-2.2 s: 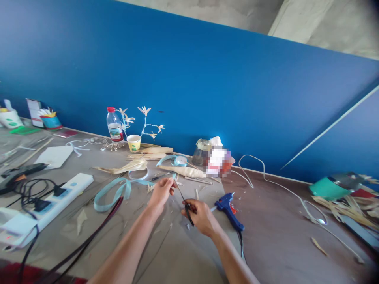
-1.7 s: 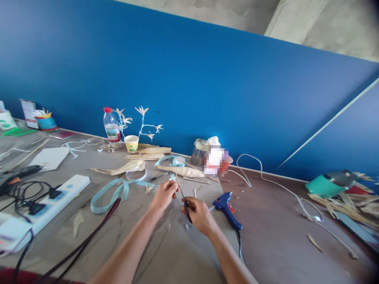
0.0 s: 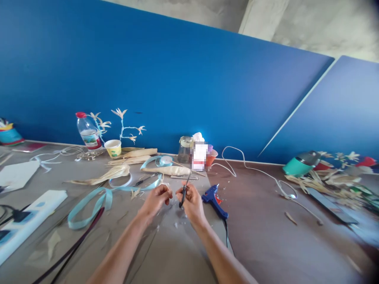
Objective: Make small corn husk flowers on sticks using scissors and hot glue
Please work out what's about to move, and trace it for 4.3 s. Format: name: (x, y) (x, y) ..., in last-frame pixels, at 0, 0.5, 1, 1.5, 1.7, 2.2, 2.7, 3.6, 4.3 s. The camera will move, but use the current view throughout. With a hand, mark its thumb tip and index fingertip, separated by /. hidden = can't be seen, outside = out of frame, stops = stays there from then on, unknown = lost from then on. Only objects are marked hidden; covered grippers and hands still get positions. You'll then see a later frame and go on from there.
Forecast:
black-handled scissors: (185, 190) (184, 189) (191, 184) (204, 182) (208, 181) (207, 180) (207, 179) (182, 192) (188, 186)
small corn husk petal: (170, 193) (174, 193) (160, 181) (149, 183) (156, 182) hidden hidden hidden hidden
narrow corn husk petal: (184, 191) (184, 191) (184, 191) (184, 191) (184, 191) (184, 191) (177, 189) (162, 184) (181, 201)
left hand: (172, 192)/(171, 198) (172, 190)/(173, 196) (160, 183)/(160, 182) (152, 182)/(153, 179) (157, 184)/(159, 182) (174, 191)/(177, 192) (186, 191)/(188, 194) (168, 186)/(167, 184) (181, 202)/(181, 205)
right hand: (178, 194)/(182, 184) (179, 194)/(181, 185) (187, 190)/(189, 182) (198, 181)/(203, 176) (204, 179)/(206, 175) (203, 179)/(205, 175) (203, 179)/(207, 174) (178, 194)/(179, 186) (183, 191)/(186, 182)

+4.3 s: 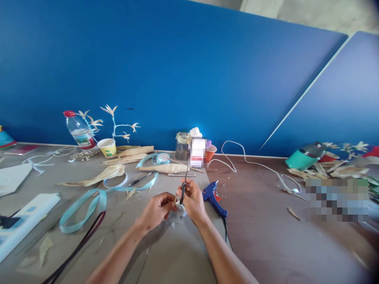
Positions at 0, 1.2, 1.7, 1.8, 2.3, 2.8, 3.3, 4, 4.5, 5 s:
black-handled scissors: (184, 185) (166, 200) (163, 203) (164, 202) (164, 201) (165, 201) (169, 201) (164, 203) (165, 202) (169, 200)
narrow corn husk petal: (177, 201) (161, 187) (161, 184) (160, 184) (160, 185) (159, 185) (158, 187) (158, 185) (158, 184) (158, 187)
left hand: (176, 203)/(177, 206) (163, 190)/(161, 197) (162, 190)/(160, 196) (162, 190)/(161, 196) (162, 190)/(161, 195) (161, 190)/(160, 196) (160, 192)/(158, 196) (161, 191)/(159, 195) (161, 191)/(159, 196) (160, 193)/(155, 198)
right hand: (178, 191)/(182, 182) (168, 204)/(168, 193) (166, 208)/(164, 199) (166, 207)/(164, 199) (165, 207)/(163, 200) (165, 208)/(163, 202) (169, 207)/(166, 201) (165, 209)/(162, 203) (164, 209)/(161, 203) (168, 206)/(166, 202)

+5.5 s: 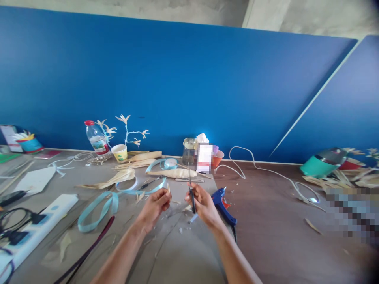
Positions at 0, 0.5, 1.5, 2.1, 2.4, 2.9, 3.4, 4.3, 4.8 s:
black-handled scissors: (191, 192) (199, 187) (192, 191) (191, 189) stops
corn husk flower on a thin stick: hidden hidden (190, 177) (190, 177) (190, 177) (190, 177) (190, 177) (190, 177) (165, 181)
narrow corn husk petal: (169, 190) (176, 199) (179, 197) (180, 197) (180, 196) (178, 198) (179, 195) (178, 192) (160, 184)
left hand: (172, 194)/(171, 200) (179, 201)/(178, 206) (176, 198)/(176, 201) (176, 198)/(176, 200) (176, 198)/(176, 199) (177, 199)/(177, 198) (175, 196)/(175, 195) (172, 195)/(172, 195) (159, 190)/(157, 189)
right hand: (186, 197)/(186, 186) (198, 186)/(194, 180) (193, 195)/(192, 193) (194, 193)/(193, 189) (190, 189)/(186, 188) (182, 199)/(180, 196) (187, 206)/(184, 208) (188, 191)/(191, 178) (176, 199)/(176, 191)

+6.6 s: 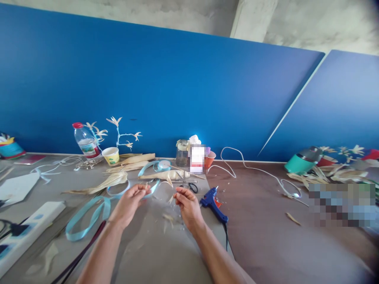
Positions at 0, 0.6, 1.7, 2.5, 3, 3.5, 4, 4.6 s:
small corn husk petal: (169, 182) (166, 185) (161, 186) (167, 187) (176, 194) (173, 196) (177, 200) (177, 202)
narrow corn husk petal: (147, 186) (163, 194) (158, 187) (166, 195) (168, 192) (164, 198) (169, 205) (169, 206)
left hand: (146, 190)/(147, 191) (167, 196)/(166, 197) (163, 193)/(161, 198) (166, 196)/(165, 198) (168, 201)/(171, 201) (171, 198)/(171, 199) (172, 201)/(172, 203) (174, 203)/(173, 203)
right hand: (177, 194)/(177, 190) (176, 194)/(176, 195) (168, 199)/(169, 203) (173, 199)/(171, 198) (172, 197)/(173, 199) (173, 197)/(173, 200) (177, 194)/(177, 196) (177, 198)/(176, 198)

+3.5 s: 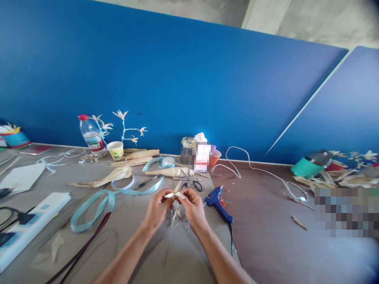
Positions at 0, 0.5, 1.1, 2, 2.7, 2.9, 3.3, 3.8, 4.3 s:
small corn husk petal: (179, 193) (183, 197) (183, 199) (185, 200) (180, 197) (182, 195) (180, 197) stops
narrow corn husk petal: (170, 195) (175, 202) (175, 203) (179, 200) (170, 201) (168, 195) (155, 191) (153, 193) (175, 198)
left hand: (177, 196)/(177, 196) (178, 198)/(177, 200) (180, 200)/(179, 201) (179, 203)/(178, 205) (179, 203)/(177, 204) (178, 200)/(176, 202) (163, 191)/(161, 190) (157, 195)/(159, 195) (176, 200)/(176, 203)

